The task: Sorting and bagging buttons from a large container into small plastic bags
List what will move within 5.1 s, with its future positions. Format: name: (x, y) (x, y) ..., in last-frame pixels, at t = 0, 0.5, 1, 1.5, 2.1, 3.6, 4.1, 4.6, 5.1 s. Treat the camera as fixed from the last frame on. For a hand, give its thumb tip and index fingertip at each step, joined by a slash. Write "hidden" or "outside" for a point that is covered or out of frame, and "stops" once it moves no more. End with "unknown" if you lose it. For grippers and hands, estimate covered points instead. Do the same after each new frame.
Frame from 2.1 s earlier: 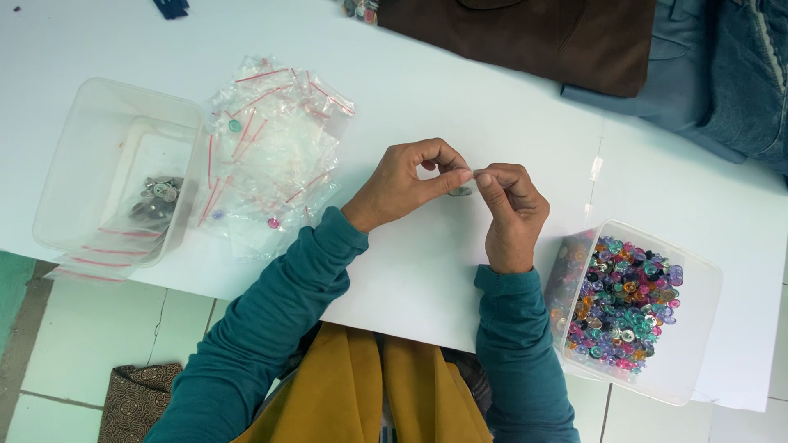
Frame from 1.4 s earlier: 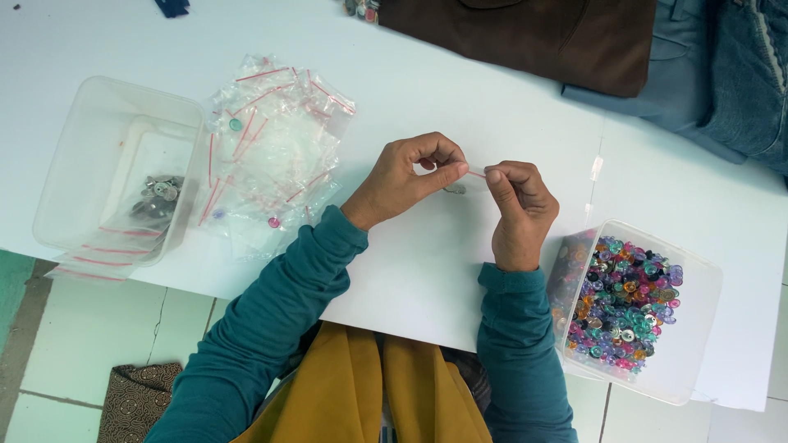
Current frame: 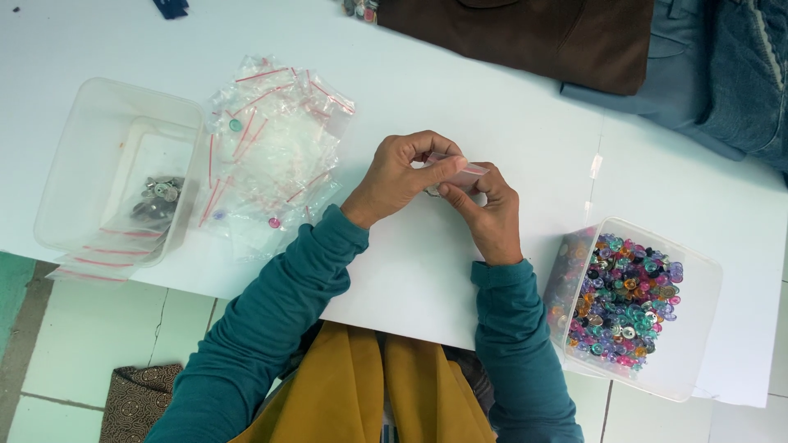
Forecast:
small zip bag of metal buttons: (458, 178) (461, 185) (442, 196) (317, 222) (99, 182) (125, 212) (106, 216) (106, 216) hidden
left hand: (461, 163)/(464, 160) (465, 167)/(466, 163) (466, 166)/(466, 154) (166, 227)/(181, 207) (149, 237)/(160, 211) (85, 234)/(68, 166) (54, 231)/(88, 184) (364, 239)/(381, 222) (601, 296)/(627, 282)
right hand: (436, 188)/(446, 186) (422, 188)/(428, 190) (423, 186)/(425, 191) (308, 218)/(313, 217) (88, 168)/(95, 160) (156, 202)/(141, 190) (161, 214)/(132, 186) (397, 255)/(385, 225) (677, 338)/(691, 302)

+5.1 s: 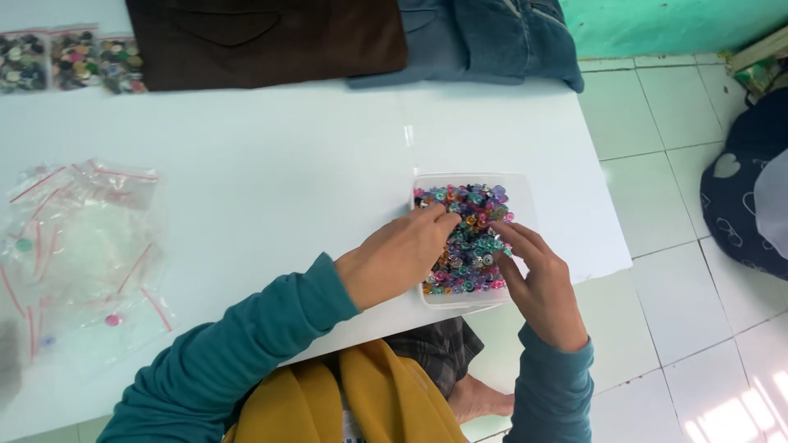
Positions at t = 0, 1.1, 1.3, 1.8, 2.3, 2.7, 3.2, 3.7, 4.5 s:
left hand: (438, 247)/(454, 226) (435, 230)/(434, 216) (441, 239)/(447, 206) (450, 229)/(451, 217) (463, 210)/(459, 214) (468, 213)/(456, 224) (466, 218)/(449, 233) (459, 219)/(451, 233) (381, 246)/(387, 241)
right hand: (497, 253)/(492, 221) (503, 254)/(492, 217) (499, 249)/(492, 216) (504, 240)/(488, 221) (494, 225)/(475, 209) (493, 248)/(473, 234) (504, 272)/(482, 259) (467, 274)/(457, 259) (388, 246)/(393, 242)

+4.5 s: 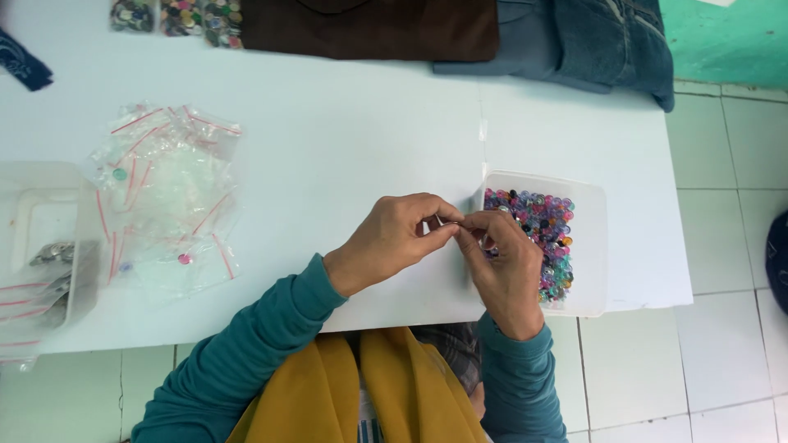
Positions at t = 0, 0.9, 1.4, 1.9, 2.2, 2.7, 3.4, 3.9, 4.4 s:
round metal button: hidden hidden (535, 223) (538, 227) (457, 203) (362, 178) (359, 177) stops
round metal button: hidden hidden hidden (528, 237) (483, 232) (372, 179) stops
left hand: (454, 227)/(459, 224) (518, 221)/(522, 219) (519, 224)/(523, 221) (520, 225)/(525, 224) (449, 207)/(455, 199) (358, 177)/(361, 171) (356, 179)/(360, 170) (357, 184)/(364, 169) (503, 235)/(512, 234)
right hand: (456, 229)/(462, 226) (545, 245)/(522, 234) (525, 250)/(518, 237) (529, 242)/(531, 235) (480, 237)/(486, 225) (376, 185)/(379, 177) (374, 187)/(372, 182) (380, 204)/(379, 197) (532, 245)/(527, 236)

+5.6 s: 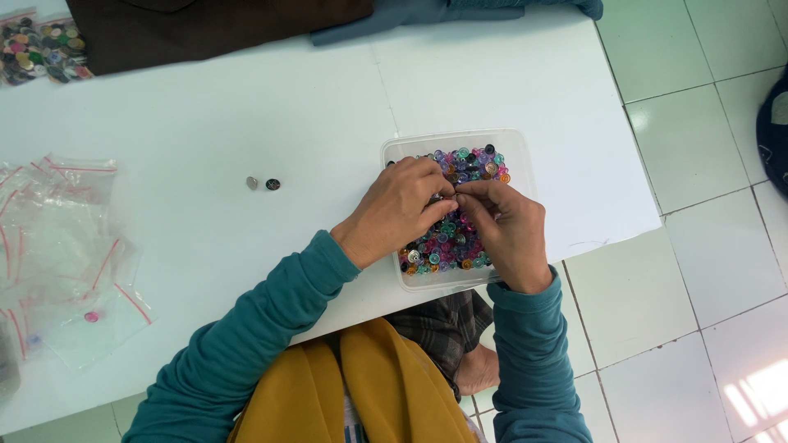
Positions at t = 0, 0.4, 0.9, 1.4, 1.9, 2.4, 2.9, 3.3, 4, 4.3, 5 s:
round metal button: hidden (448, 178) (434, 180) (437, 190) (442, 192) (398, 208) (254, 215) (258, 208) (259, 201) (252, 206) (259, 204)
round metal button: hidden hidden hidden (456, 195) (452, 200) (407, 214) (262, 220) (268, 206) (274, 204) stops
left hand: (452, 202)/(449, 195) (439, 181)/(434, 180) (431, 183)/(428, 178) (430, 184)/(426, 178) (433, 197)/(430, 190) (391, 215)/(386, 213) (250, 222)/(244, 219) (253, 213)/(247, 214) (255, 215)/(245, 206) (245, 214)/(239, 207) (422, 256)/(407, 251)
right hand: (461, 197)/(457, 189) (458, 197)/(453, 184) (435, 238)/(432, 221) (457, 199)/(453, 187) (454, 209)/(452, 192) (408, 220)/(407, 200) (272, 223)/(259, 217) (279, 209)/(264, 190) (279, 211)/(268, 186) (279, 216)/(268, 189) (472, 248)/(446, 240)

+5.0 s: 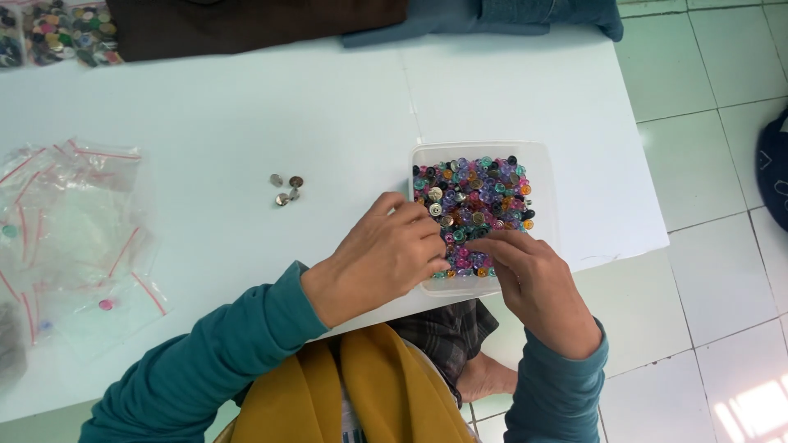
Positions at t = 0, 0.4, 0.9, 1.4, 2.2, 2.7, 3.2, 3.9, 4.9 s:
round metal button: hidden hidden hidden (459, 197) (459, 189) (457, 188) (458, 187) (459, 185) (283, 223)
round metal button: hidden hidden hidden hidden hidden hidden hidden (478, 195) (298, 234)
left hand: (447, 259)/(432, 254) (426, 191)/(427, 192) (431, 190)/(437, 186) (452, 200)/(450, 196) (454, 192)/(450, 186) (452, 191)/(449, 189) (451, 190)/(449, 189) (451, 189)/(446, 190) (277, 227)/(271, 224)
right hand: (495, 254)/(469, 245) (487, 214)/(472, 196) (471, 251)/(466, 249) (511, 208)/(496, 183) (502, 255)/(481, 244) (487, 183)/(479, 176) (473, 193)/(475, 183) (484, 195)/(478, 189) (309, 231)/(298, 226)

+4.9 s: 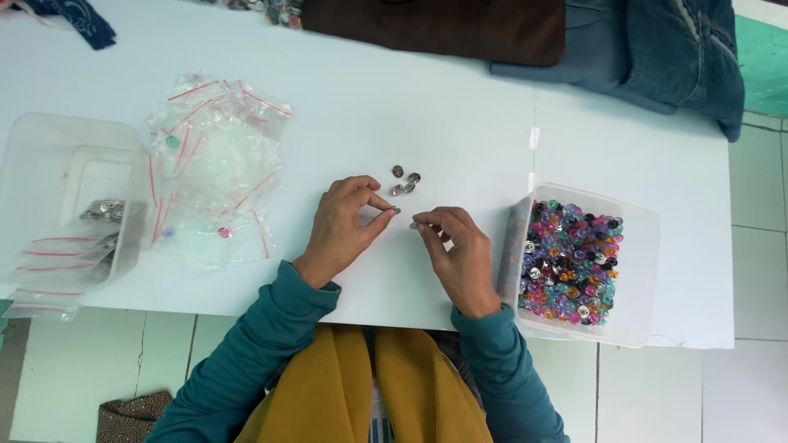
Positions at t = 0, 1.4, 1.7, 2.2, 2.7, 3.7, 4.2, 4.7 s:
round metal button: (414, 225) (407, 202) stops
round metal button: hidden hidden hidden hidden hidden (586, 253) (588, 226) (587, 225)
left hand: (390, 212)/(387, 208) (393, 207)/(389, 206) (488, 247)/(481, 248) (570, 261)/(565, 259) (561, 245)/(550, 246) (586, 247)/(571, 249) (583, 218)/(576, 223) (583, 218)/(576, 222)
right hand: (426, 226)/(418, 218) (425, 230)/(421, 216) (484, 299)/(481, 285) (601, 273)/(596, 263) (583, 262)/(576, 256) (564, 301)/(563, 287) (609, 276)/(603, 258) (637, 280)/(620, 258)

